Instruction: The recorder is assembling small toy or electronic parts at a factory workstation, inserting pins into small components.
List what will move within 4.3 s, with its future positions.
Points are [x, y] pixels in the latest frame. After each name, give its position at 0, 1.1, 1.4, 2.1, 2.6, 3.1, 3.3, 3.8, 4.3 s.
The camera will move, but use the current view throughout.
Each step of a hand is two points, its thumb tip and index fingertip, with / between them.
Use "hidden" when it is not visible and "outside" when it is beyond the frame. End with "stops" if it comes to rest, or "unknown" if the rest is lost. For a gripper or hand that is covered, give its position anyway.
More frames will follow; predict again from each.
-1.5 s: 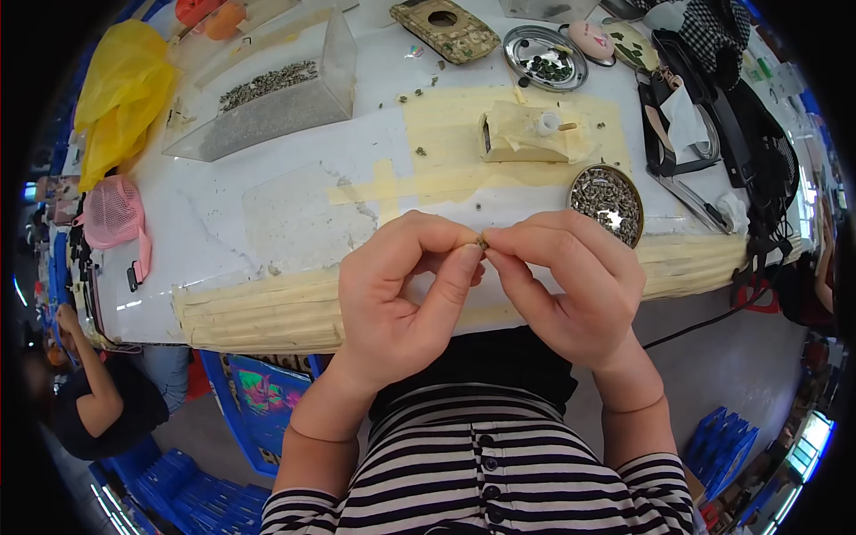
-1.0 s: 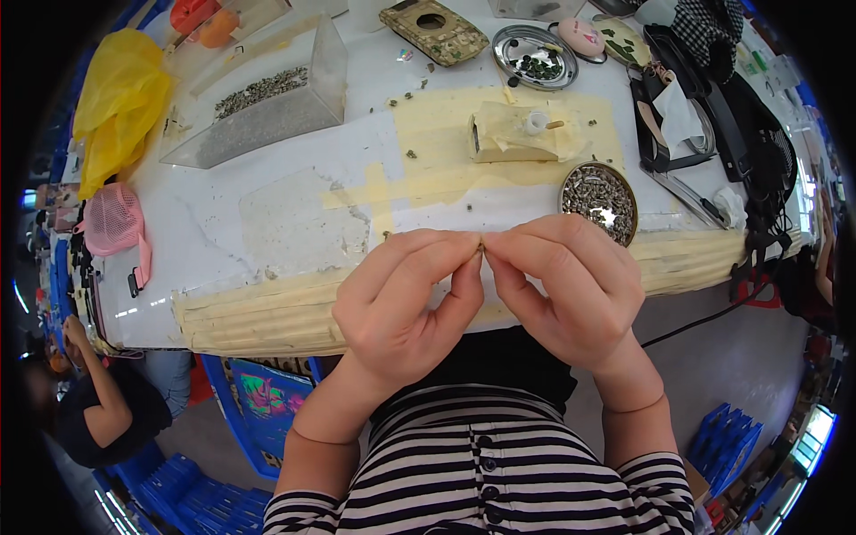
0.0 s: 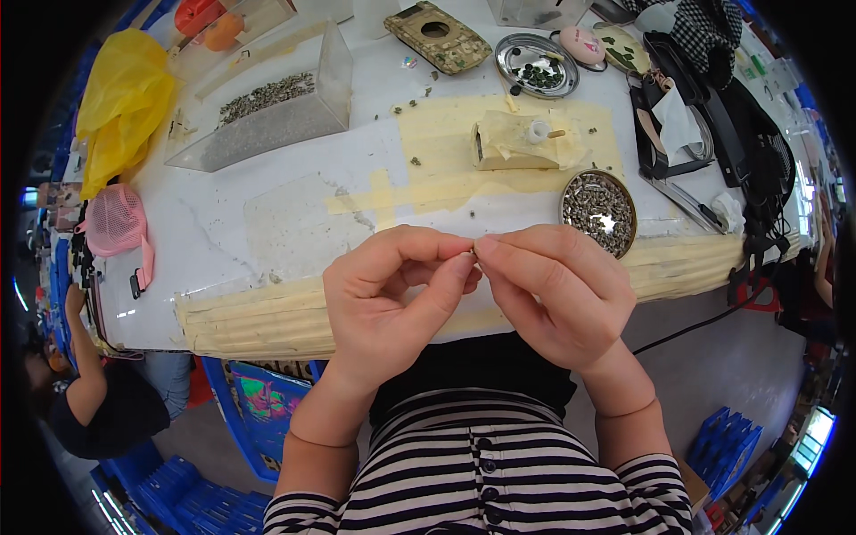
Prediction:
small olive-green component with metal pin: [473, 250] [489, 251] [487, 255] [488, 251] [487, 256] [488, 257] [489, 258] [490, 259] [486, 251]
left hand: [462, 268]/[464, 246] [470, 262]/[476, 246] [470, 264]/[472, 253] [471, 259]/[475, 245] [471, 263]/[471, 254] [485, 280]/[491, 253] [479, 273]/[485, 253] [473, 267]/[470, 258] [472, 269]/[476, 245]
right hand: [498, 264]/[491, 238] [506, 268]/[511, 248] [501, 264]/[503, 259] [515, 281]/[512, 244] [501, 266]/[507, 250] [517, 270]/[520, 261] [513, 265]/[516, 256] [504, 264]/[509, 251] [506, 262]/[506, 240]

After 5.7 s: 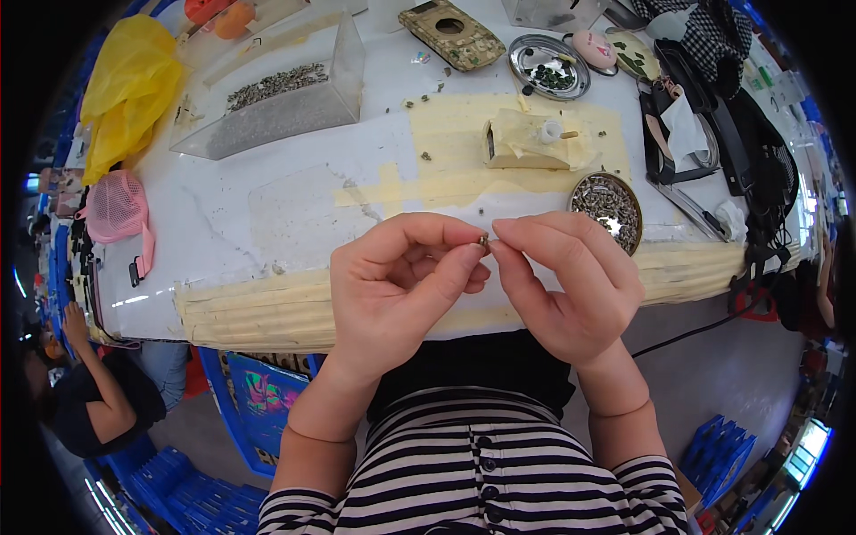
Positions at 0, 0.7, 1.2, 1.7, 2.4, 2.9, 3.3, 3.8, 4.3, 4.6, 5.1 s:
small olive-green component with metal pin: [483, 241] [484, 241] [478, 241] [489, 241] [481, 241] [496, 260] [499, 258] [500, 272] [496, 287] [500, 294] [503, 292]
left hand: [466, 258]/[471, 232] [473, 258]/[477, 245] [471, 261]/[471, 249] [475, 252]/[475, 243] [471, 250]/[474, 245] [483, 262]/[488, 258] [482, 266]/[490, 251] [479, 279]/[486, 258] [480, 298]/[484, 280] [485, 300]/[487, 290] [489, 301]/[488, 289]
right hand: [500, 247]/[507, 222] [507, 264]/[506, 228] [491, 263]/[502, 233] [503, 250]/[509, 233] [505, 255]/[496, 227] [506, 264]/[495, 239] [508, 261]/[515, 241] [510, 268]/[509, 251] [503, 286]/[509, 267] [510, 291]/[517, 278] [514, 290]/[523, 282]

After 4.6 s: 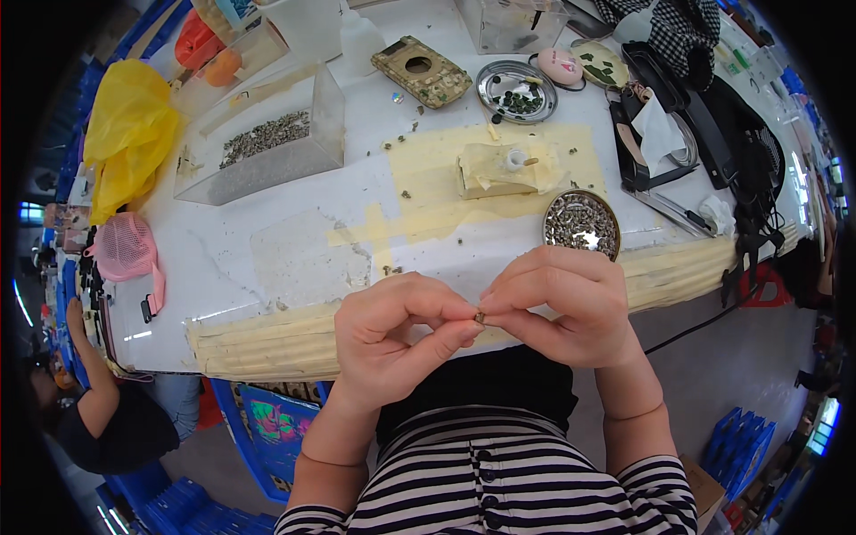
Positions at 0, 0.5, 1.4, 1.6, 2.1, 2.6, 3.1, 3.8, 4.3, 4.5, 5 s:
small olive-green component with metal pin: [479, 317] [482, 315] [489, 311] [488, 312] [494, 310] [475, 308] [473, 304] stops
left hand: [467, 324]/[467, 314] [471, 324]/[469, 313] [481, 318]/[472, 301] [479, 317]/[474, 302] [481, 313]/[480, 303] [462, 317]/[462, 303] [458, 311]/[461, 299] stops
right hand: [489, 314]/[492, 302] [493, 312]/[498, 305] [496, 310]/[502, 299] [496, 309]/[500, 300] [502, 309]/[506, 301] [487, 307]/[488, 290] [487, 303]/[487, 285] [487, 298]/[483, 285] [489, 296]/[487, 279] [487, 297]/[485, 280] [488, 297]/[490, 287]

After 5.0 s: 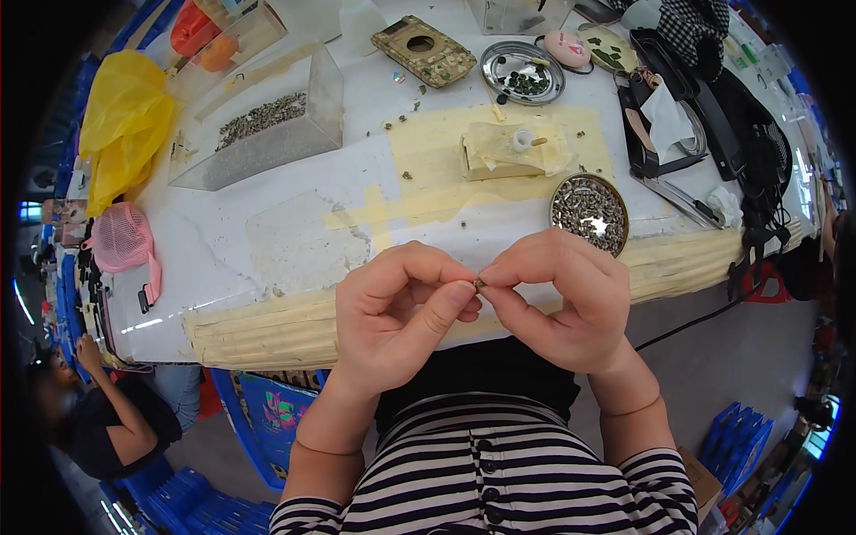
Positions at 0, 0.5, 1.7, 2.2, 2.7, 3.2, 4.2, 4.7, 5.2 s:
left hand: [459, 290]/[465, 279] [463, 293]/[465, 282] [466, 283]/[466, 282] [466, 275]/[466, 275] [465, 271]/[467, 272] [464, 270]/[465, 274] [468, 282]/[465, 279] [463, 275]/[462, 274] [457, 270]/[459, 271]
right hand: [492, 282]/[496, 272] [491, 293]/[491, 278] [494, 282]/[497, 271] [496, 277]/[498, 262] [498, 273]/[498, 260] [503, 272]/[498, 260] [510, 299]/[500, 271] [500, 292]/[489, 263] [495, 286]/[486, 257]

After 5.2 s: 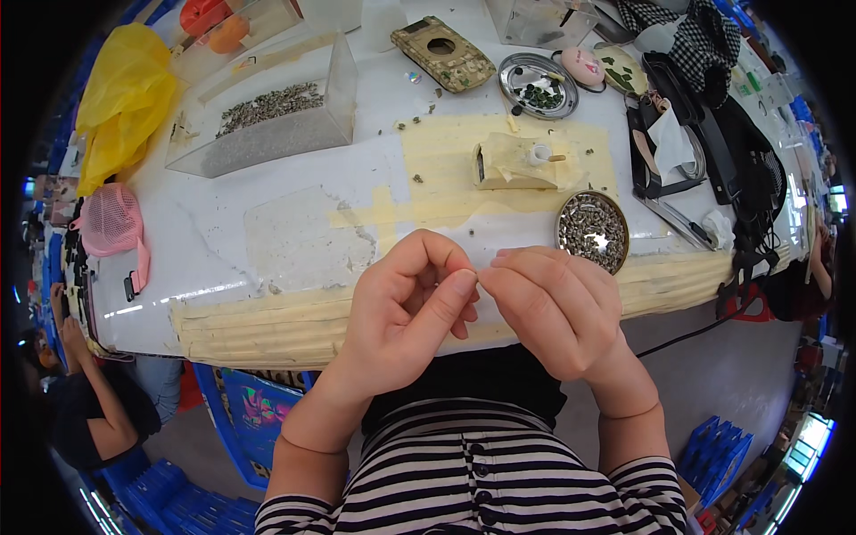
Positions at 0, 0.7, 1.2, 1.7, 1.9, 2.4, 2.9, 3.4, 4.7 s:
small olive-green component with metal pin: hidden [487, 282] [490, 285] [490, 290] [489, 290] [490, 299] [494, 309] [491, 306] [478, 290]
left hand: [466, 278]/[467, 279] [477, 289]/[470, 281] [479, 294]/[470, 285] [481, 299]/[473, 290] [479, 299]/[472, 291] [479, 312]/[476, 300] [485, 320]/[480, 306] [484, 317]/[477, 306] [469, 301]/[461, 289]
right hand: [501, 296]/[497, 268] [504, 286]/[508, 274] [512, 288]/[510, 279] [508, 294]/[510, 286] [504, 293]/[507, 286] [506, 300]/[510, 294] [505, 313]/[514, 307] [506, 301]/[518, 304] [537, 288]/[528, 280]

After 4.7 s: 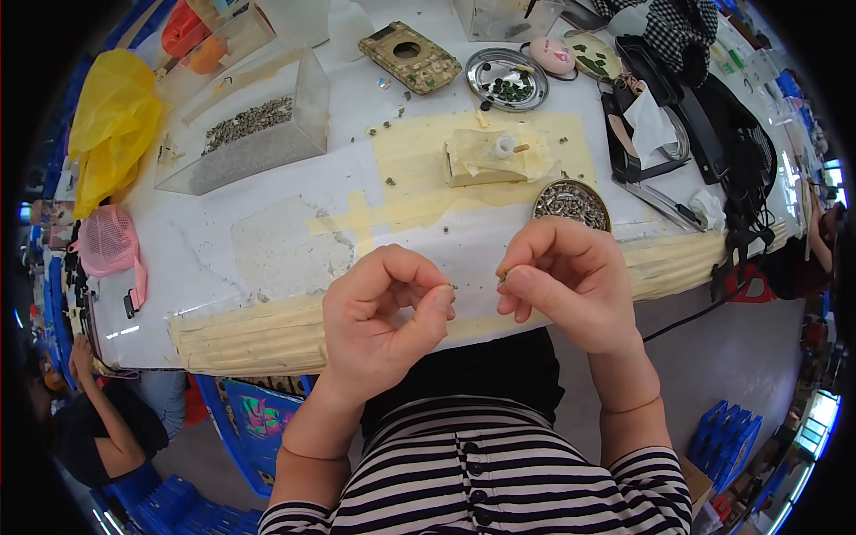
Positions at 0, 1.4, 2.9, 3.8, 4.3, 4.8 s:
small olive-green component with metal pin: [453, 286] hidden [449, 302] [408, 307] [400, 302] [398, 301]
small olive-green component: [503, 274] [466, 261] [466, 261] [466, 261] hidden hidden
left hand: [445, 297]/[437, 286] [443, 320]/[452, 302] [439, 308]/[429, 303] [401, 315]/[390, 309] [386, 310]/[383, 303] [394, 313]/[386, 304]
right hand: [511, 280]/[503, 273] [481, 303]/[469, 296] [464, 309]/[451, 288] [490, 246]/[492, 237] [461, 230]/[476, 232] [450, 223]/[457, 225]

